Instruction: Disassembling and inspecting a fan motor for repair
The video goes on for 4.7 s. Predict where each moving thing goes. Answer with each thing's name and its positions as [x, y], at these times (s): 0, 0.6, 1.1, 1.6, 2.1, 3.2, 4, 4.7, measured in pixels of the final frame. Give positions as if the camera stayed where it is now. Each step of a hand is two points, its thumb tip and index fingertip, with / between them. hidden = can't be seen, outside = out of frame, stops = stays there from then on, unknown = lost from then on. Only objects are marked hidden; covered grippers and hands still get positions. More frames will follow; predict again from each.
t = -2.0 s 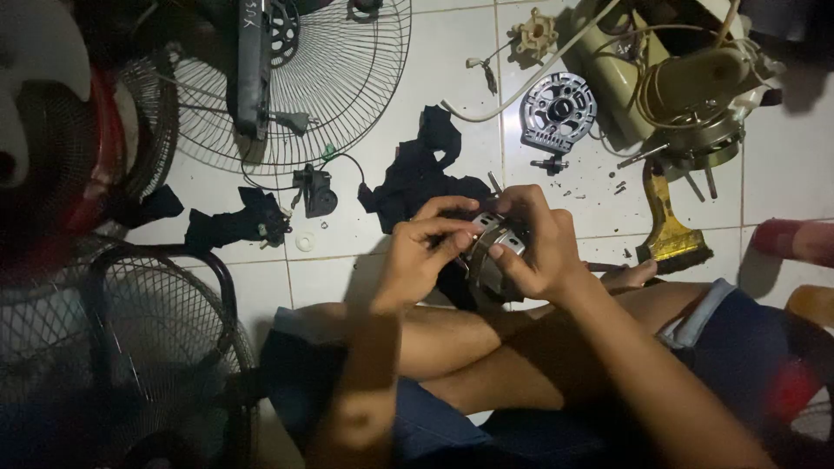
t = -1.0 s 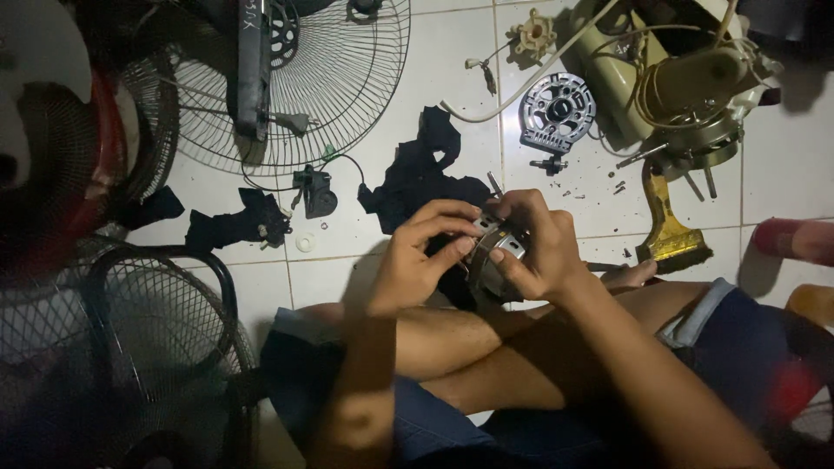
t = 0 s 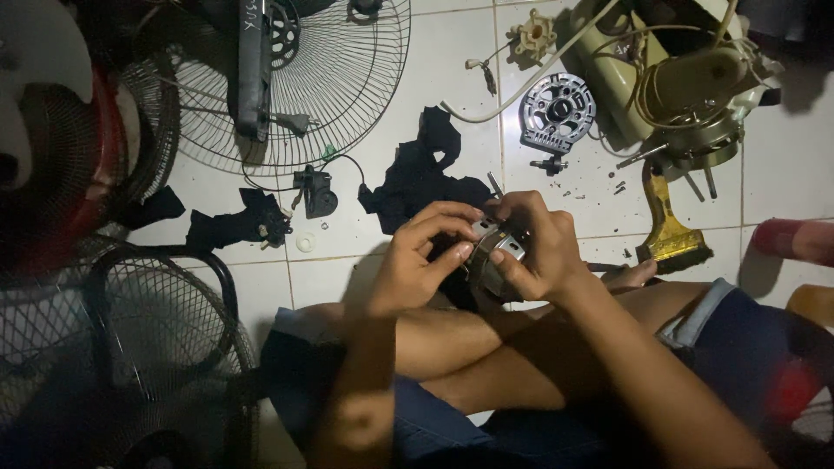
silver fan motor: [496, 257] [495, 257] [497, 260] [497, 258] [496, 253] [517, 251] [514, 238] [491, 256]
left hand: [473, 245]/[477, 238] [471, 246]/[477, 238] [473, 246]/[479, 238] [473, 242]/[482, 233] [432, 223]/[443, 205] [430, 209]/[416, 187] [447, 216]/[450, 213] [469, 230]/[465, 223]
right hand: [488, 256]/[498, 210] [486, 258]/[494, 211] [491, 264]/[493, 213] [492, 262]/[499, 213] [495, 261]/[503, 212] [542, 226]/[519, 195] [533, 213]/[469, 198] [501, 250]/[472, 209]

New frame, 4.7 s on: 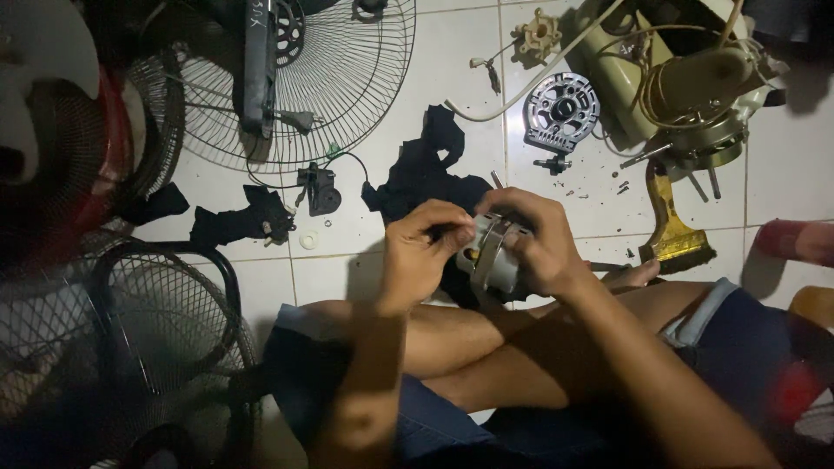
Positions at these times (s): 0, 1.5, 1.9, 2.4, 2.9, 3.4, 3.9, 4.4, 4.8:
left hand: [474, 228]/[469, 221] [477, 237]/[486, 226] [473, 242]/[480, 232] [474, 246]/[479, 234] [474, 239]/[481, 233] stops
right hand: [506, 248]/[477, 207] [490, 259]/[479, 210] stops

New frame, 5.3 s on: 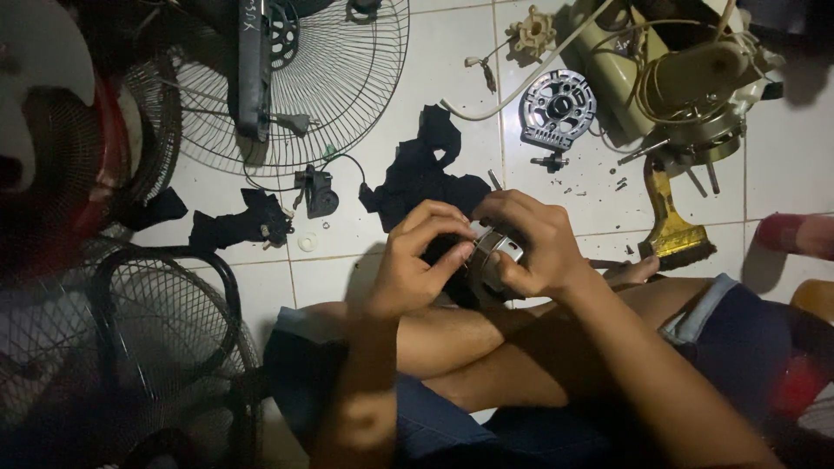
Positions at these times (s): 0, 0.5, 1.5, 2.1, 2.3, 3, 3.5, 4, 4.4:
silver fan motor: [494, 255] [492, 254] [493, 255] [491, 254] [490, 254] [494, 287] outside outside outside
left hand: [471, 244]/[474, 234] [469, 240]/[474, 234] [473, 243]/[472, 235] [468, 236]/[463, 212] [469, 249]/[462, 213] [471, 265]/[470, 236] outside/[504, 422] outside outside
right hand: [486, 260]/[474, 218] [486, 262]/[474, 216] [490, 257]/[474, 212] [487, 258]/[477, 212] [486, 259]/[472, 213] [497, 293]/[480, 239] outside/[505, 432] outside outside

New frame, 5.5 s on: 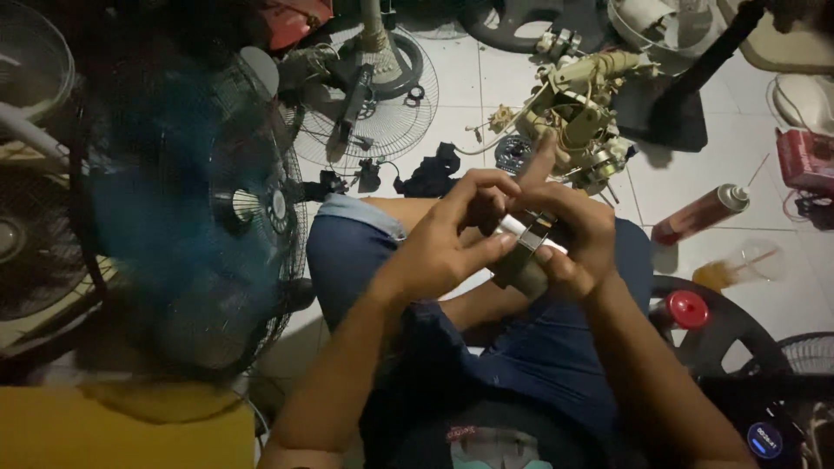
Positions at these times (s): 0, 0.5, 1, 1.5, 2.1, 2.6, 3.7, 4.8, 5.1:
silver fan motor: [526, 248] [591, 196] [627, 98] [548, 140] [503, 179] [491, 174] [485, 174] [492, 169] [494, 154]
left hand: [513, 243]/[516, 191] [585, 169]/[591, 158] [598, 92]/[593, 87] [547, 113]/[547, 108] [495, 160]/[498, 156] [484, 160]/[489, 157] [480, 163]/[482, 158] [487, 154]/[490, 145] [489, 142]/[481, 128]
right hand: [531, 257]/[511, 199] [606, 176]/[588, 137] [678, 43]/[692, 57] [555, 125]/[542, 111] [509, 163]/[493, 160] [500, 156]/[481, 157] [496, 160]/[478, 159] [504, 159]/[484, 154] [508, 149]/[487, 142]

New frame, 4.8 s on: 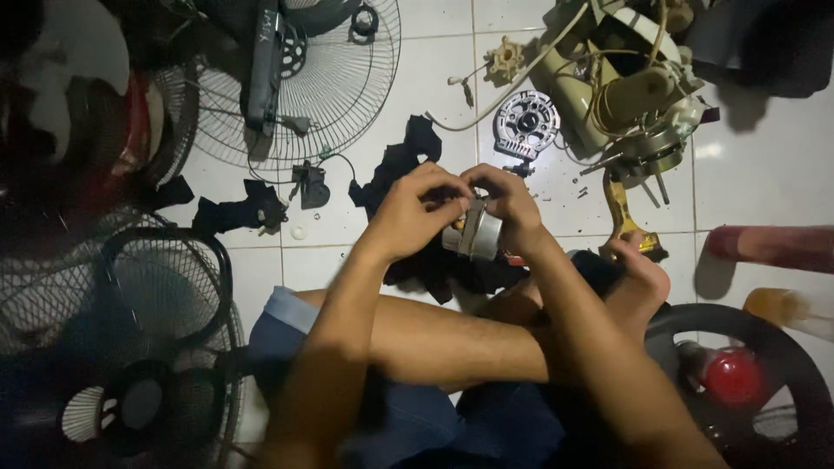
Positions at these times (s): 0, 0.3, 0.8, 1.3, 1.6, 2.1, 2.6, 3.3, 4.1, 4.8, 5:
silver fan motor: [473, 228] [477, 208] [480, 192] [429, 154] [406, 142] [411, 150] [409, 166] [407, 177] stops
red-handled screwdriver: [490, 225] [490, 225] [490, 225] [490, 225] [501, 231] [527, 217] [477, 233] [473, 239] [483, 240] [485, 228] [494, 227]
left hand: [465, 205]/[470, 190] [466, 199]/[455, 158] [495, 226]/[490, 163] [447, 172]/[417, 122] [423, 155]/[384, 115] [434, 168]/[397, 128] [432, 183]/[399, 143] [433, 194]/[402, 152] [433, 199]/[398, 160] [428, 194]/[397, 155] [433, 197]/[404, 158]
right hand: [493, 213]/[463, 188] [498, 202]/[468, 169] [506, 191]/[510, 144] [497, 165]/[511, 160] [489, 227]/[501, 212] [534, 244]/[543, 207] [495, 255]/[502, 223] [508, 260]/[501, 231] [489, 267]/[516, 244] [527, 251]/[516, 227] [502, 265]/[522, 228]

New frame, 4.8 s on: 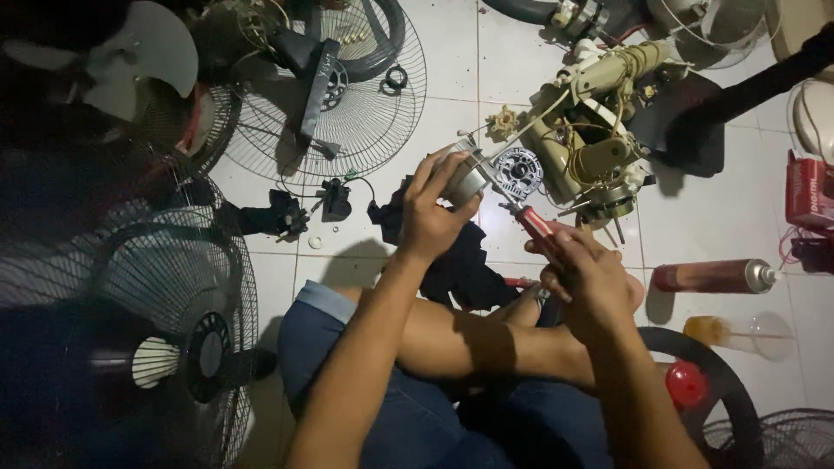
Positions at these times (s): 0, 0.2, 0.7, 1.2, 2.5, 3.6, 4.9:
silver fan motor: [461, 175] [463, 177] [474, 186] [477, 181] [352, 156] [475, 186] [467, 180]
red-handled screwdriver: [526, 216] [528, 220] [534, 227] [535, 228] hidden [523, 243] [523, 243]
black rag: [463, 272] [463, 272] [463, 272] [463, 272] [463, 272] [461, 245] [456, 246]
left hand: [480, 191]/[467, 154] [483, 194]/[473, 157] [488, 206]/[483, 164] [492, 203]/[480, 162] [350, 132]/[328, 138] [490, 185]/[485, 156] [481, 176]/[460, 148]
right hand: [559, 234]/[543, 223] [530, 254]/[546, 225] [545, 238]/[543, 267] [555, 225]/[553, 271] [482, 270]/[486, 270] [488, 229]/[504, 250] [466, 220]/[468, 237]

